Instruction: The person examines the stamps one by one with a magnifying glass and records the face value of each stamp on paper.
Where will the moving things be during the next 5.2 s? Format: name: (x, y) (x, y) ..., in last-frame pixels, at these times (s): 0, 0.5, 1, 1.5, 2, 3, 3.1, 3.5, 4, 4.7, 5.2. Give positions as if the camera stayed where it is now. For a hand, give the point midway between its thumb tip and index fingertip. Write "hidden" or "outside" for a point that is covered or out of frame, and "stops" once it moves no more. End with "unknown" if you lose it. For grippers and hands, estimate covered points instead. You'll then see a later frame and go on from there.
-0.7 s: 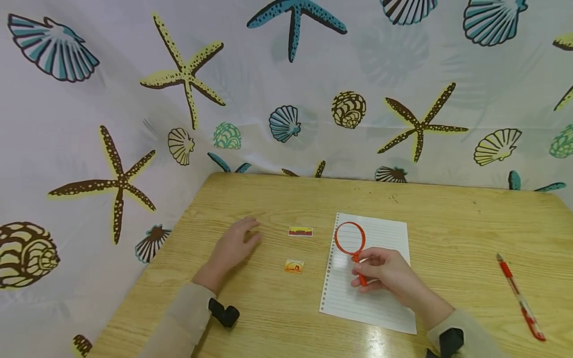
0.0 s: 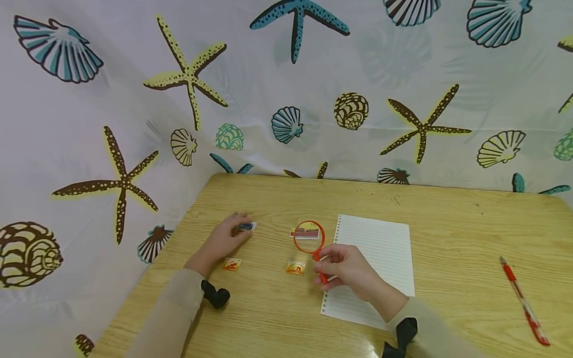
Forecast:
red magnifying glass: (314, 252) (289, 251) (263, 252) (250, 247) (255, 244) (256, 243) (256, 243) (255, 244) (254, 243) (254, 244) (259, 245)
right hand: (298, 254) (274, 253) (251, 254) (238, 248) (240, 245) (241, 245) (241, 245) (240, 246) (240, 244) (241, 245) (245, 246)

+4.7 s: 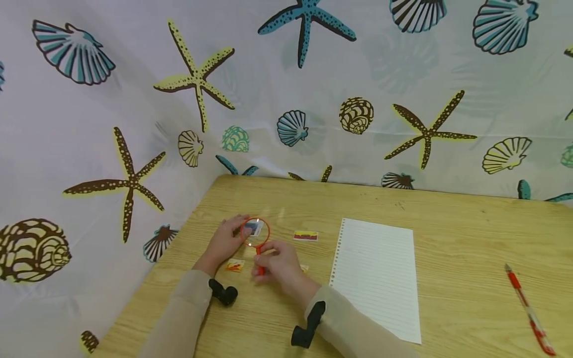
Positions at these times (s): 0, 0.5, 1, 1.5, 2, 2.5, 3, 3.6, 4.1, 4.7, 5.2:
red magnifying glass: (258, 246) (263, 247) (280, 243) (311, 238) (343, 238) (374, 239) (401, 246) (442, 258) (468, 273) (474, 281) (468, 281)
left hand: (241, 219) (241, 218) (233, 212) (234, 213) (252, 213) (273, 217) (293, 225) (316, 237) (327, 248) (330, 253) (330, 258)
right hand: (244, 247) (249, 247) (265, 243) (292, 239) (320, 239) (347, 241) (370, 247) (406, 256) (428, 266) (435, 276) (434, 277)

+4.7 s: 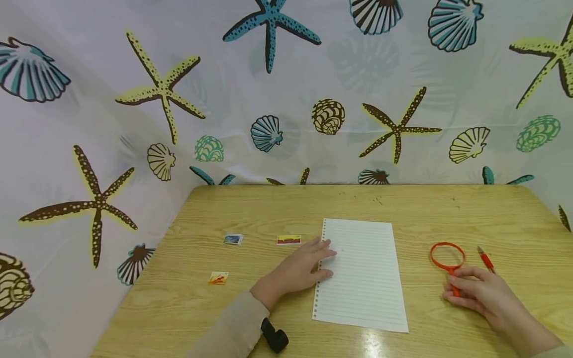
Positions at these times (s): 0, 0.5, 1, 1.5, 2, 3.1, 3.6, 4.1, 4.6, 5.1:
red pen: (497, 277) (497, 277) (497, 277) (497, 277) (498, 285) (469, 260) (451, 254) (435, 231) (402, 246) (387, 243)
right hand: (416, 266) (414, 268) (431, 256) (454, 252) (449, 258) (434, 232) (414, 230) (386, 227) (357, 236) (349, 239)

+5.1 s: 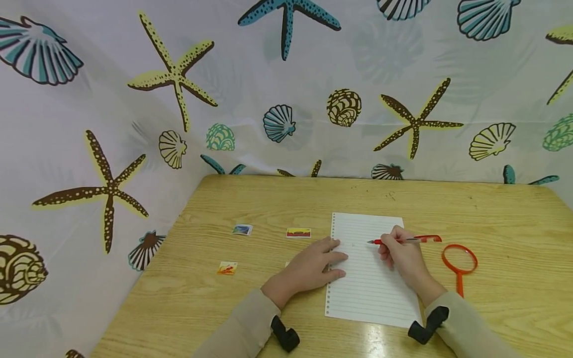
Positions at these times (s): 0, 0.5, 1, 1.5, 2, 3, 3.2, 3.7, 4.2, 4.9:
red pen: (405, 241) (399, 244) (401, 245) (403, 244) (404, 244) (413, 233) (413, 231) (410, 237) (413, 243) (410, 256)
right hand: (360, 235) (356, 236) (358, 237) (360, 238) (362, 237) (360, 220) (360, 217) (361, 218) (365, 221) (371, 230)

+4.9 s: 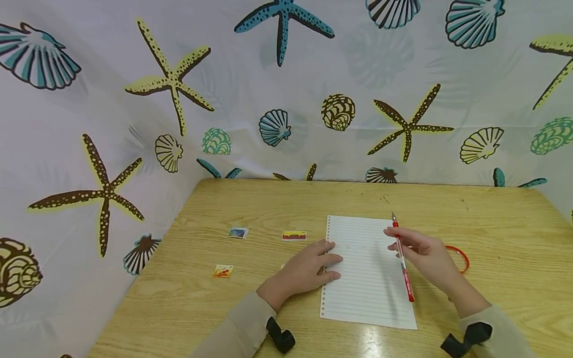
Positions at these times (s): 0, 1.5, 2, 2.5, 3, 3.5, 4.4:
red pen: (403, 258) (467, 271) (505, 282) (519, 288) (513, 288) (511, 289) (498, 284)
right hand: (365, 232) (432, 248) (463, 253) (468, 256) (455, 258) (451, 257) (426, 258)

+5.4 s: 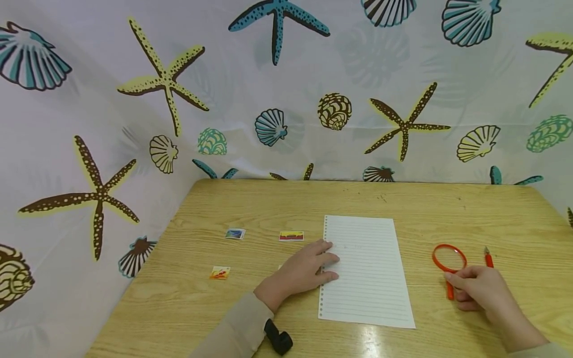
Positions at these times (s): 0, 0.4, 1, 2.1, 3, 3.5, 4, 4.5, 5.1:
red magnifying glass: (449, 271) (449, 271) (450, 271) (435, 268) (392, 249) (370, 247) (352, 245) (331, 243) (314, 250)
right hand: (415, 269) (415, 270) (418, 269) (404, 265) (367, 248) (349, 247) (332, 245) (313, 242) (298, 247)

